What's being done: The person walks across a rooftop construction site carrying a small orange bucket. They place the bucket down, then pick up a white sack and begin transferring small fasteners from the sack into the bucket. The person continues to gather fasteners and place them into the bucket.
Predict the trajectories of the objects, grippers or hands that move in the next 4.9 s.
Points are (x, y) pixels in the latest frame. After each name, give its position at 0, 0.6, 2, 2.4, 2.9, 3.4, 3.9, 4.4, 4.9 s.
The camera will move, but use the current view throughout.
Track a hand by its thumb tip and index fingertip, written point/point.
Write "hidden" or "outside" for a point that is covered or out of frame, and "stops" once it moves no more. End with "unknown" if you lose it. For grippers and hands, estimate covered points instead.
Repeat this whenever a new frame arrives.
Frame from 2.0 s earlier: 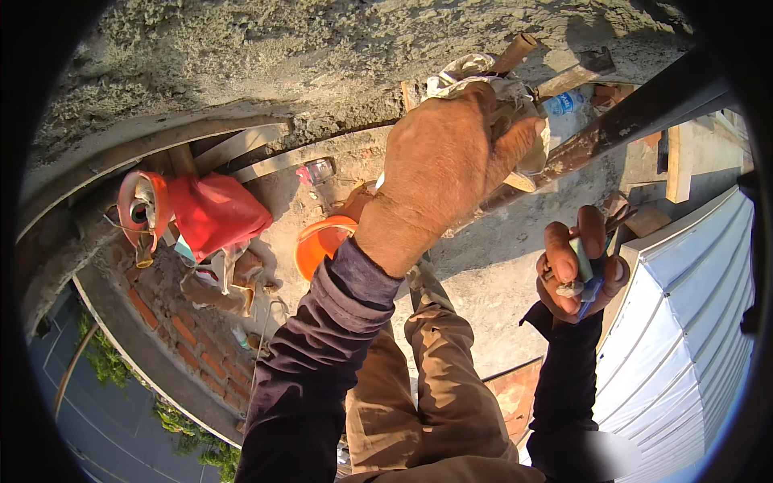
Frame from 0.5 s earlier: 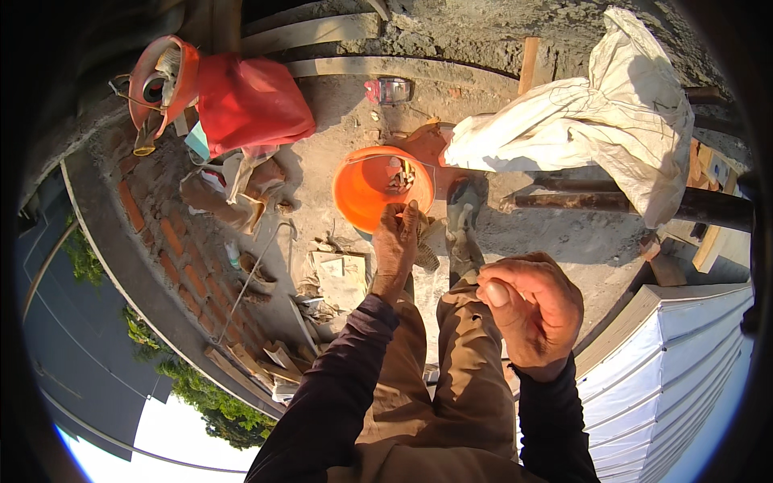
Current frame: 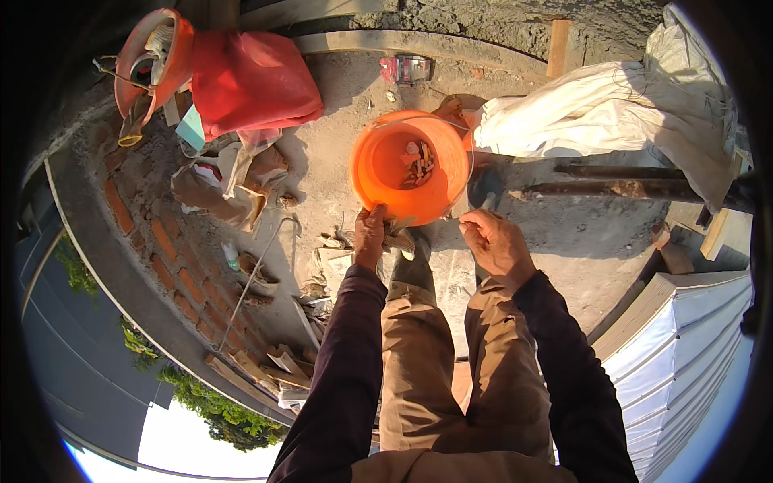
small orange bucket: (411, 168) (243, 416) hidden hidden hidden outside (418, 446) (399, 476) outside
dirty knit work glove: (400, 240) outside hidden hidden outside outside outside outside outside
handful of small pale pieces: (418, 161) (266, 274) hidden hidden outside (704, 407) hidden hidden hidden
left hand: (382, 204)/(385, 200) (236, 474)/(241, 450) unknown
right hand: (467, 233)/(467, 222) (292, 280)/(251, 236) unknown

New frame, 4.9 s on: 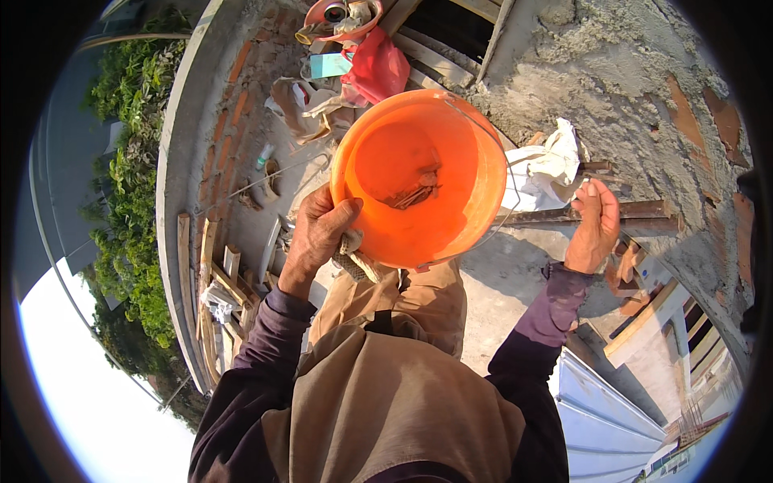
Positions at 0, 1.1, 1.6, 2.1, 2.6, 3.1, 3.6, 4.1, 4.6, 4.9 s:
small orange bucket: (419, 178) (243, 228) (216, 232) (225, 233) (226, 229) (235, 218) (267, 222) (270, 201) (306, 199) (346, 210)
dirty knit work glove: (353, 257) (234, 297) (219, 294) (220, 295) (220, 289) (226, 284) (243, 281) (239, 264) (250, 259) (272, 263)
bunch of rusty nails: (412, 196) (232, 239) (211, 239) (217, 243) (229, 240) (240, 237) (251, 234) (257, 215) (287, 215) (322, 221)
left hand: (357, 201)/(363, 194) (220, 254)/(235, 233) (203, 256)/(221, 236) (205, 256)/(222, 237) (210, 248)/(220, 241) (216, 241)/(227, 231) (237, 239)/(253, 225) (233, 219)/(253, 202) (250, 210)/(273, 193) (283, 213)/(305, 195)
right hand: (591, 191)/(590, 183) (322, 163)/(322, 151) (318, 162)/(325, 149) (320, 162)/(333, 160) (287, 192)/(300, 183) (301, 199)/(307, 184) (281, 172)/(282, 188) (457, 283)/(452, 292) (430, 323)/(427, 323) (432, 328)/(427, 327)

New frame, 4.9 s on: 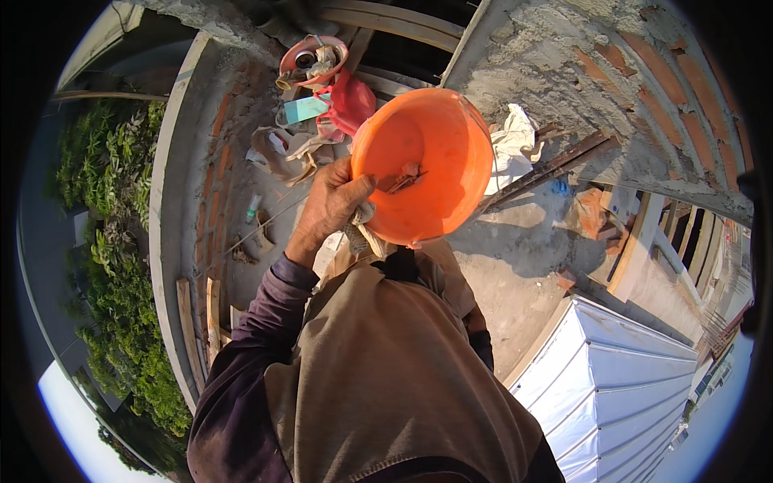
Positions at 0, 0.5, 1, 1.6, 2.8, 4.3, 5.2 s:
small orange bucket: (422, 167) (451, 180) (462, 207) (473, 222) (468, 194) (390, 170) (375, 164)
dirty knit work glove: (361, 228) (391, 238) (401, 263) (401, 265) (428, 230) (387, 214) (378, 206)
bunch of rusty nails: (403, 180) (429, 187) (429, 204) hidden (435, 235) hidden hidden
left hand: (376, 176)/(380, 169) (414, 190)/(414, 181) (425, 220)/(427, 213) (432, 222)/(432, 217) (438, 191)/(441, 190) (375, 185)/(374, 189) (371, 183)/(374, 189)
right hand: (464, 303)/(459, 304) (510, 245)/(510, 237) (437, 204)/(437, 197) (433, 224)/(434, 210) (430, 228)/(437, 234) (536, 141)/(543, 140) (476, 162)/(479, 161)

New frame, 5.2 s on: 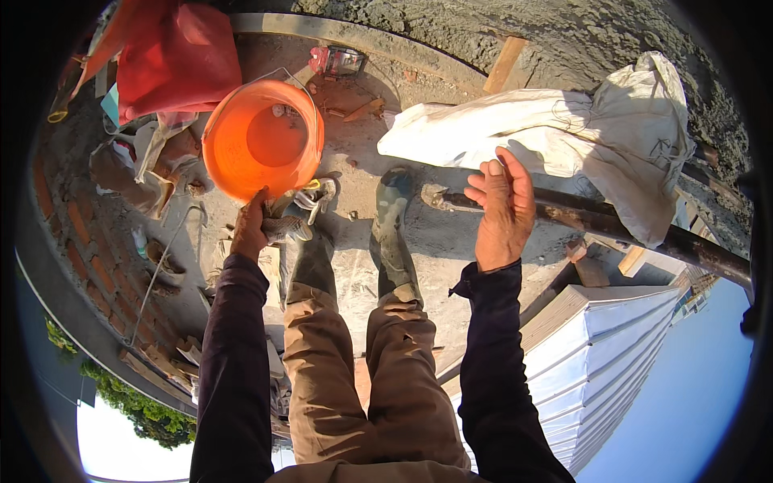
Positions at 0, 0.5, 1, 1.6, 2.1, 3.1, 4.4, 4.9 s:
small orange bucket: (263, 141) (277, 153) (277, 153) (277, 153) (277, 153) (277, 153) (266, 157) (273, 185)
white woven sack: (568, 133) (602, 140) (604, 146) (605, 154) (610, 150) (581, 150) (532, 149) (532, 149)
dirty knit work glove: (285, 225) (445, 168) (538, 170) (511, 181) (489, 190) (529, 242) hidden (299, 258)
left hand: (263, 186)/(273, 189) (499, 105)/(467, 98) (593, 166)/(544, 116) (559, 173)/(547, 152) (559, 162)/(547, 150) (591, 174)/(568, 197) (240, 185)/(231, 197) (279, 215)/(289, 216)
right hand: (495, 169)/(500, 151) (580, 198)/(585, 205) (567, 211)/(559, 196) (536, 188)/(537, 176) (583, 174)/(584, 174) (588, 181)/(566, 169) (597, 182)/(565, 150) (416, 210)/(428, 197)

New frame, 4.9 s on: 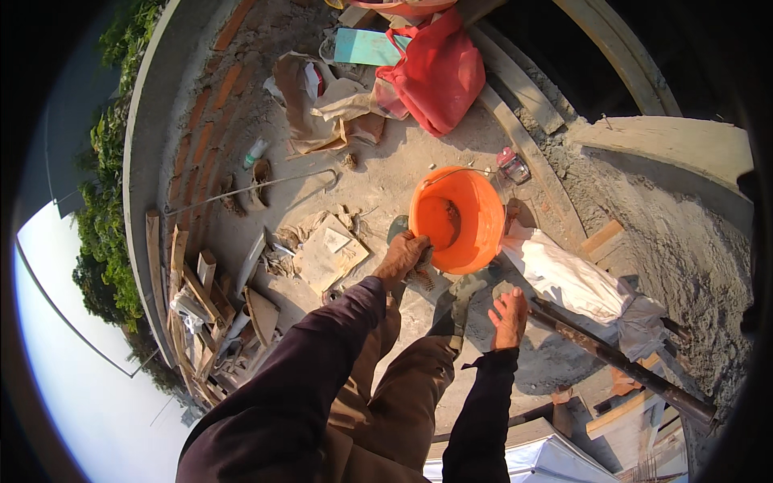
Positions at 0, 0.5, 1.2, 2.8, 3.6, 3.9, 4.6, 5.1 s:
small orange bucket: (457, 220) (413, 305) (661, 147) (436, 193) (342, 75) (380, 38) (554, 5) (598, 7)
dirty knit work glove: (419, 273) (374, 361) (332, 388) (278, 332) (272, 224) (250, 173) (492, 16) (566, 7)
left hand: (430, 237)/(431, 242) (396, 323)/(401, 325) (312, 357)/(326, 365) (253, 258)/(285, 283) (291, 153)/(282, 187) (293, 104)/(299, 137) outside outside
right hand: (518, 292)/(517, 290) (484, 315)/(491, 302) (691, 215)/(688, 184) (425, 269)/(417, 226) (559, 172)/(570, 145) (519, 116)/(553, 123) (616, 39)/(621, 42) (645, 28)/(647, 30)

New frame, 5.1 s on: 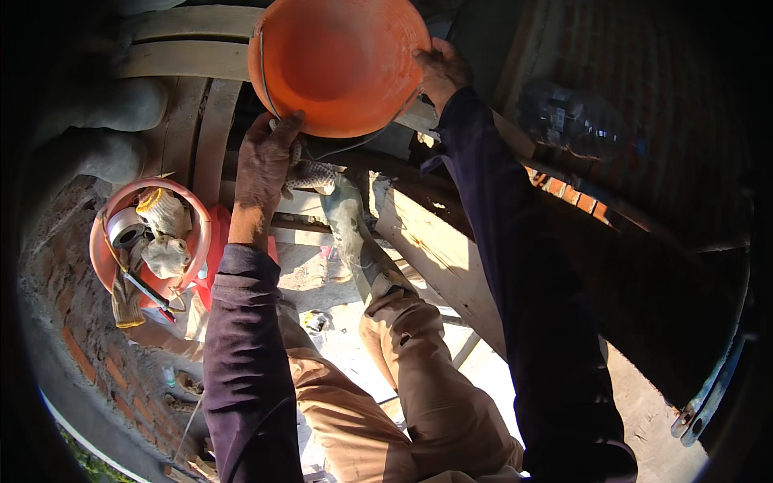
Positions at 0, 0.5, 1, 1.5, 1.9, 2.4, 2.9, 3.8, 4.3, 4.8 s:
small orange bucket: (339, 60) (338, 68) (332, 64) (332, 64) (332, 64) (346, 56) (323, 145) (276, 380) (368, 372) (414, 391)
dirty knit work glove: (309, 176) (312, 180) (315, 272) (307, 289) (321, 326) (359, 370) (306, 390) (285, 447) (266, 471) (354, 470)
left hand: (299, 113)/(301, 124) (278, 124)/(294, 137) (280, 233)/(293, 249) (282, 248)/(287, 271) (310, 294)/(311, 306) (345, 343)/(351, 351) (280, 371)/(291, 375) (255, 416)/(270, 419) (215, 464)/(238, 453) outside/(327, 467)
right hand: (413, 51)/(416, 43) (463, 55)/(459, 66) (625, 154)/(633, 158) (629, 166)/(638, 169) (562, 121)/(561, 123) (404, 56)/(402, 59) (373, 186)/(366, 182) (320, 421)/(305, 397) (443, 374)/(434, 355) (446, 394)/(444, 385)

